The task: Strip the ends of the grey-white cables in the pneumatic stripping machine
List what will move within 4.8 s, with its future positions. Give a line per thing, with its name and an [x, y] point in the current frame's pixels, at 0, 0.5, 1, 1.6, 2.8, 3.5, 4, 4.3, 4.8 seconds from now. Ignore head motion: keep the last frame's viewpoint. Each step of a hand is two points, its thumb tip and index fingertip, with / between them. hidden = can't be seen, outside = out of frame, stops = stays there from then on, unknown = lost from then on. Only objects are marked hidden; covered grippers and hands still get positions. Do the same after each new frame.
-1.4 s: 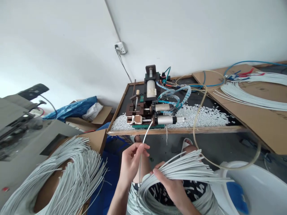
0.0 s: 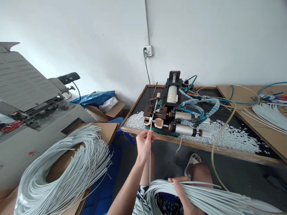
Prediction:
bundle of grey-white cables: [180, 192] [179, 191] [176, 196] [176, 182] [177, 181] [177, 181] [176, 185] [172, 183] [174, 184]
grey-white cable: hidden hidden hidden [169, 170] [150, 142] [149, 142] [146, 146] stops
left hand: [152, 129]/[154, 133] [153, 134]/[155, 139] [133, 168]/[130, 165] [175, 173]/[179, 179] [155, 126]/[155, 128] [153, 126]/[155, 130] [153, 131]/[154, 132] [149, 135]/[150, 134] [149, 133]/[152, 139]

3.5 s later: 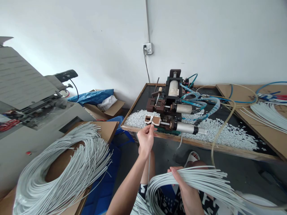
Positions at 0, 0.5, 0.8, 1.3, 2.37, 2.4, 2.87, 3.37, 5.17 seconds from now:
grey-white cable: [150, 140] [148, 144] [145, 145] [146, 144] [151, 141] [151, 141] [151, 141] [151, 141] hidden
left hand: [154, 124]/[156, 128] [154, 129]/[155, 131] [150, 133]/[152, 132] [150, 131]/[153, 137] [155, 125]/[157, 130] [154, 126]/[157, 130] [154, 126]/[156, 130] [155, 126]/[157, 131] [156, 136]/[157, 141]
right hand: [172, 168]/[171, 170] [169, 169]/[166, 172] [166, 169]/[164, 173] [168, 171]/[166, 174] [173, 171]/[171, 174] stops

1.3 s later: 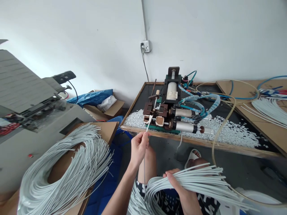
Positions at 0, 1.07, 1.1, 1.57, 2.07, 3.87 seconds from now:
grey-white cable: [145, 145] [150, 141] [150, 141] [150, 140] [150, 141] hidden
left hand: [149, 131]/[152, 137] [153, 125]/[156, 129] [153, 125]/[156, 129] [152, 125]/[155, 129] [154, 126]/[156, 130] [155, 135]/[156, 141]

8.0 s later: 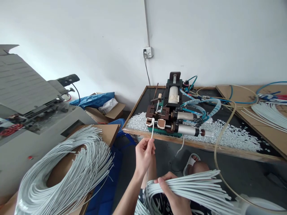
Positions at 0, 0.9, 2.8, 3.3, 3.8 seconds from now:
bundle of grey-white cables: [171, 187] [180, 180] [172, 192] [174, 188] [175, 184]
left hand: [154, 138]/[154, 144] [155, 128]/[155, 135] [129, 174]/[130, 171] [180, 181]/[185, 191] [158, 141]/[159, 146]
right hand: [161, 174]/[161, 183] [169, 168]/[168, 176] [158, 184]/[156, 195] unknown

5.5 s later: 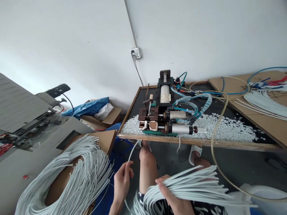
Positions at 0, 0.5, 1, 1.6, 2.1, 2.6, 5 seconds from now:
bundle of grey-white cables: [170, 188] [165, 192] [172, 193] [176, 190] [175, 189] [173, 185] [183, 191]
grey-white cable: hidden hidden [145, 158] [149, 150] [148, 150] [129, 170] hidden
grey-white cable: hidden hidden [167, 179] [172, 178] [172, 177] [165, 175] [149, 150]
left hand: [130, 164]/[132, 164] [145, 171]/[152, 170] [149, 147]/[154, 147] [150, 137]/[153, 139] [150, 137]/[153, 139] [130, 168]/[133, 167] [151, 136]/[154, 136]
right hand: [165, 174]/[162, 176] [150, 190]/[151, 191] [156, 160]/[151, 161] [168, 177]/[162, 180] [169, 177]/[163, 179] [163, 176]/[157, 179] [175, 181]/[171, 176]

